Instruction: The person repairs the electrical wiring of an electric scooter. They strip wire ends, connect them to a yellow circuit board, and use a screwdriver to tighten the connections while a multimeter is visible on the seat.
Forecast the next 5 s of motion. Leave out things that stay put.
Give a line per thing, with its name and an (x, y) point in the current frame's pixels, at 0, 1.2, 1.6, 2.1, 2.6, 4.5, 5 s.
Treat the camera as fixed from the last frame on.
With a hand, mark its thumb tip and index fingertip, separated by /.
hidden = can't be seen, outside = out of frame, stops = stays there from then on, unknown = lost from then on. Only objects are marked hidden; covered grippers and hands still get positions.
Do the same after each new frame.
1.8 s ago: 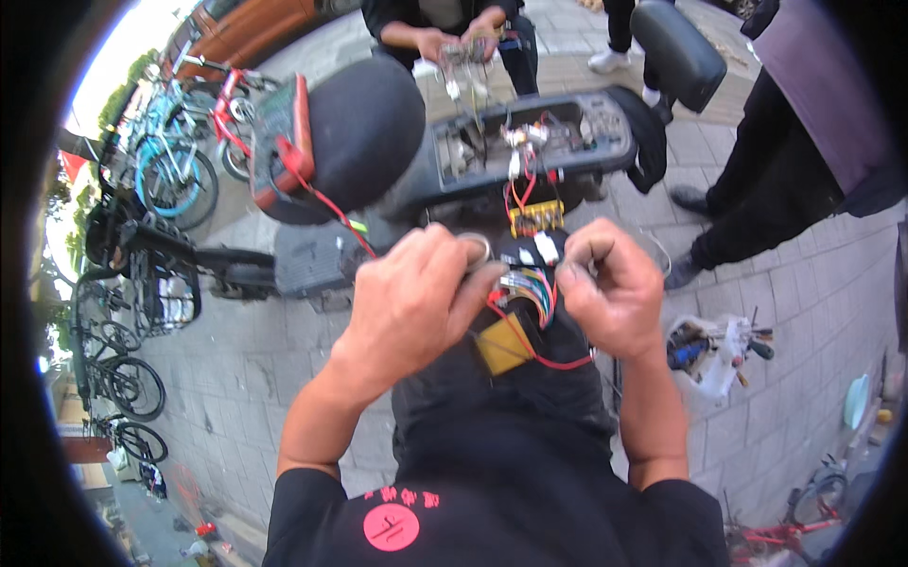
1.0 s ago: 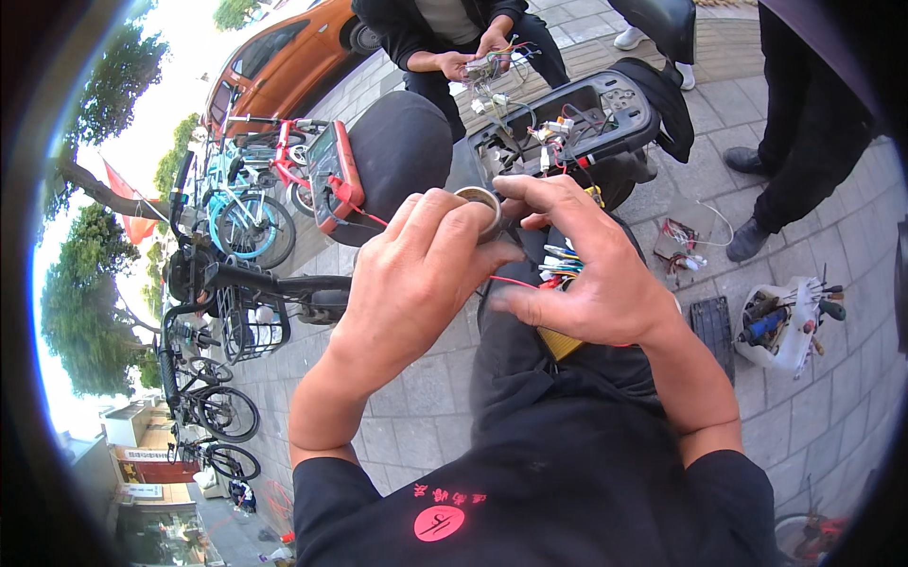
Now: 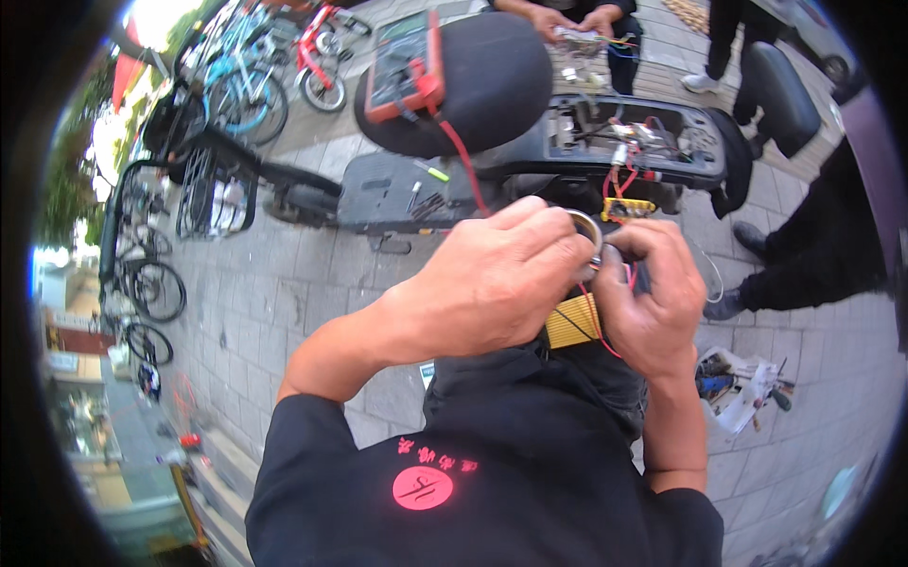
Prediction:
roll of black electrical tape: (580, 237) (394, 198) stops
left hand: (564, 281)/(582, 252) (396, 198)/(389, 193) (616, 257)/(630, 233) (615, 207)/(615, 194) (613, 210)/(616, 199) (615, 223)/(615, 214) (616, 219)/(612, 210)
right hand: (606, 257)/(617, 242) (626, 221)/(638, 211) (628, 213)/(640, 205) (630, 219)/(639, 205) (635, 215)/(640, 205) (630, 210)/(644, 201) (628, 214)/(639, 204)

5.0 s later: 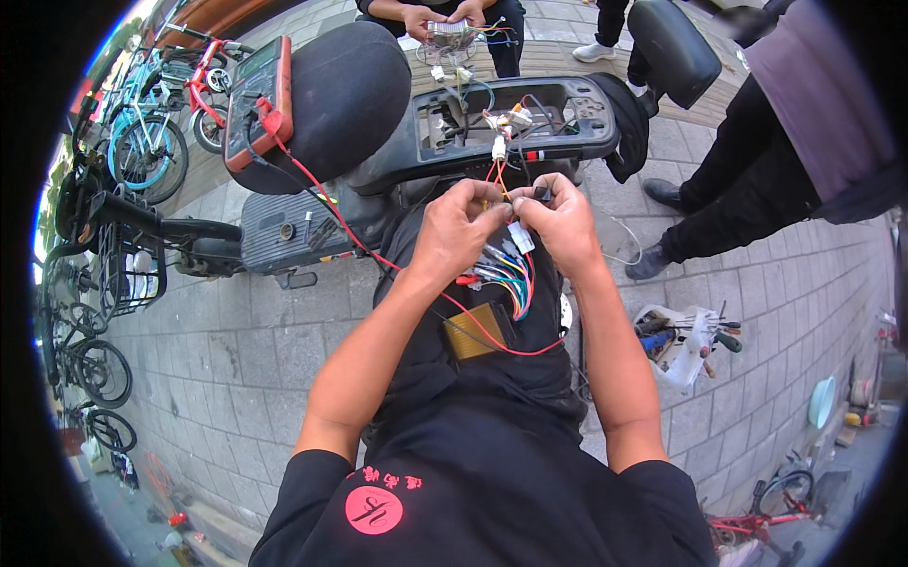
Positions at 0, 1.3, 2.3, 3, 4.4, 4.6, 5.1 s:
left hand: (503, 210)/(497, 200) (503, 209)/(504, 209) (511, 220)/(506, 210) stops
right hand: (515, 201)/(527, 188) (520, 210)/(535, 192) (536, 207)/(540, 191) (532, 216)/(523, 205) (529, 213)/(533, 210) (528, 212)/(530, 211) (531, 209)/(532, 193)

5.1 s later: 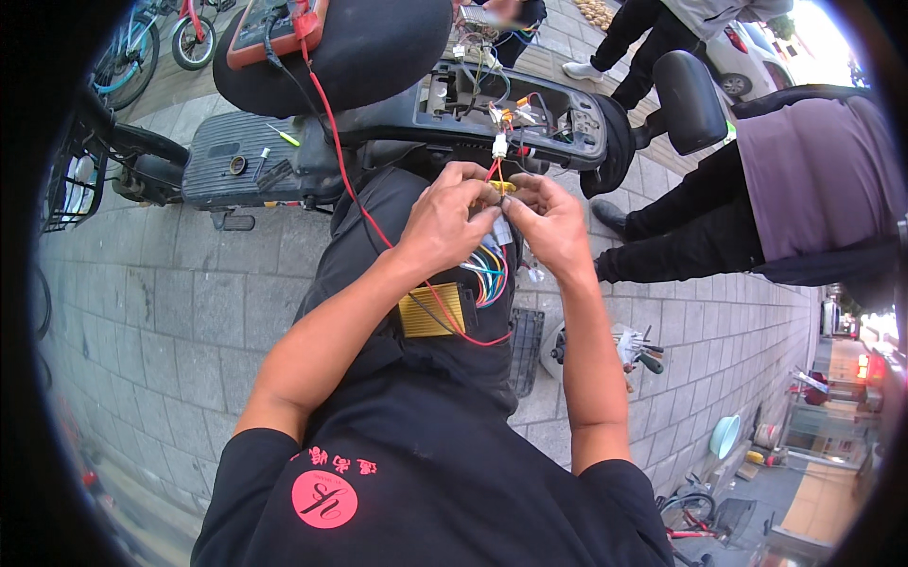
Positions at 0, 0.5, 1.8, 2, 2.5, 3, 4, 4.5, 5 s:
left hand: (493, 210)/(489, 199) (491, 207)/(492, 197) (474, 201)/(488, 192) (472, 200)/(491, 191) (471, 206)/(493, 193) (473, 204)/(491, 195) (469, 199)/(484, 191) (486, 189)/(492, 177) (492, 184)/(498, 164)
right hand: (511, 200)/(513, 185) (503, 203)/(505, 192) (507, 209)/(499, 199) (504, 206)/(495, 196) (496, 209)/(501, 198) (495, 213)/(493, 202) (494, 217)/(498, 214) (511, 203)/(508, 192) (502, 196)/(507, 180)

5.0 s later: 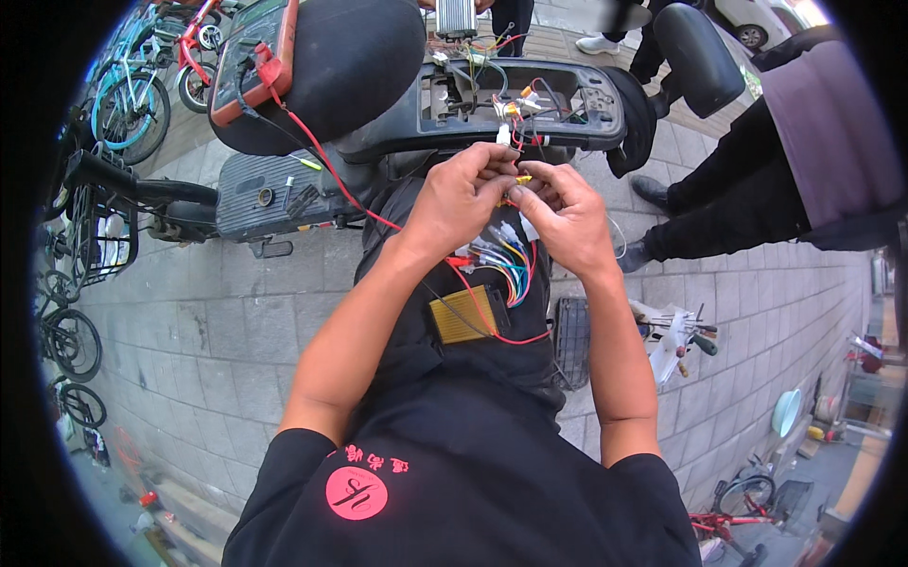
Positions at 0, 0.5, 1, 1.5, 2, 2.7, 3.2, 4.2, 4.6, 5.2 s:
left hand: (507, 180)/(510, 158) (481, 165)/(484, 155) (490, 172)/(489, 165) (490, 182)/(487, 170) (492, 165)/(492, 162) (502, 160)/(506, 162) (510, 168)/(510, 168) (503, 188)/(499, 182) (509, 190)/(511, 181) (521, 177)/(518, 171)
right hand: (518, 191)/(523, 173) (567, 140)/(561, 140) (524, 182)/(526, 187) (527, 180)/(525, 187) (513, 209)/(517, 186) (510, 197)/(514, 190) (510, 196)/(516, 188) (539, 184)/(530, 182) (587, 169)/(583, 162) (427, 194)/(441, 172)

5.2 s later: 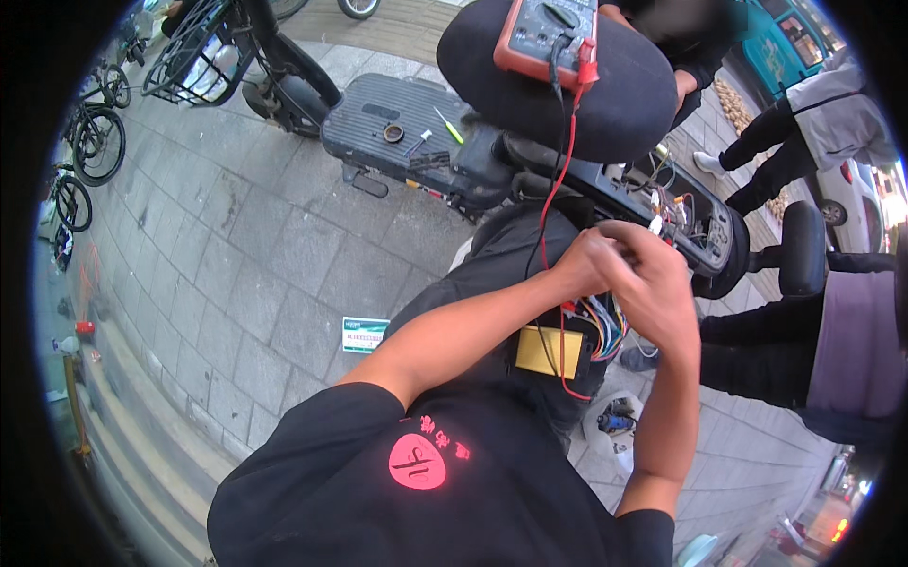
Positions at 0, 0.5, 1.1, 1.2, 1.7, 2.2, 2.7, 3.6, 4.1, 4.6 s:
yellow terminal board with wires: hidden hidden (643, 272) (648, 272) (625, 258) (622, 252) (632, 273) (643, 280) stops
T-handle socket wrench: hidden hidden hidden hidden (552, 434) (524, 427) (524, 429) (699, 422) (707, 380) (706, 375)
left hand: (640, 264)/(637, 256) (642, 266)/(637, 257) (634, 257)/(630, 249) (625, 251)/(627, 243) (613, 239)/(611, 231) (609, 240)/(610, 232) (620, 256)/(620, 252) (634, 264)/(631, 259) stops
right hand: (606, 248)/(613, 233) (537, 239)/(563, 253) (481, 199)/(498, 214) (516, 215)/(528, 222) (627, 391)/(613, 398) (531, 432)/(540, 430) (533, 424)/(539, 423) (711, 467)/(708, 465) (718, 421)/(719, 417) (716, 414)/(716, 410)

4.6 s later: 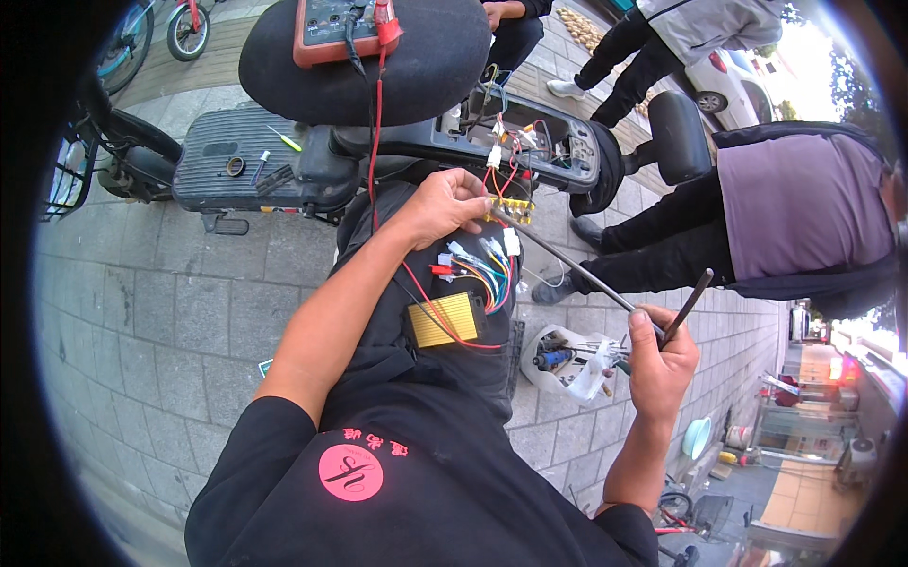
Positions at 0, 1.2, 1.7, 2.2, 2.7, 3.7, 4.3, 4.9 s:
yellow terminal board with wires: (511, 210) (491, 196) (499, 199) (490, 198) stops
T-handle socket wrench: (596, 282) (594, 256) (593, 250) (616, 251) (613, 269) (569, 261) (558, 247) (554, 254)
left hand: (489, 201)/(485, 195) (479, 151)/(494, 174) (494, 155)/(500, 179) (485, 150)/(493, 177) (479, 150)/(489, 175) (487, 155)/(496, 172) (490, 162)/(506, 176) (485, 158)/(504, 174)
right hand: (634, 315)/(633, 310) (638, 293)/(609, 297) (631, 293)/(610, 299) (658, 291)/(661, 265) (682, 300)/(709, 274) (623, 303)/(612, 301) (605, 297)/(619, 294) (591, 305)/(599, 301)

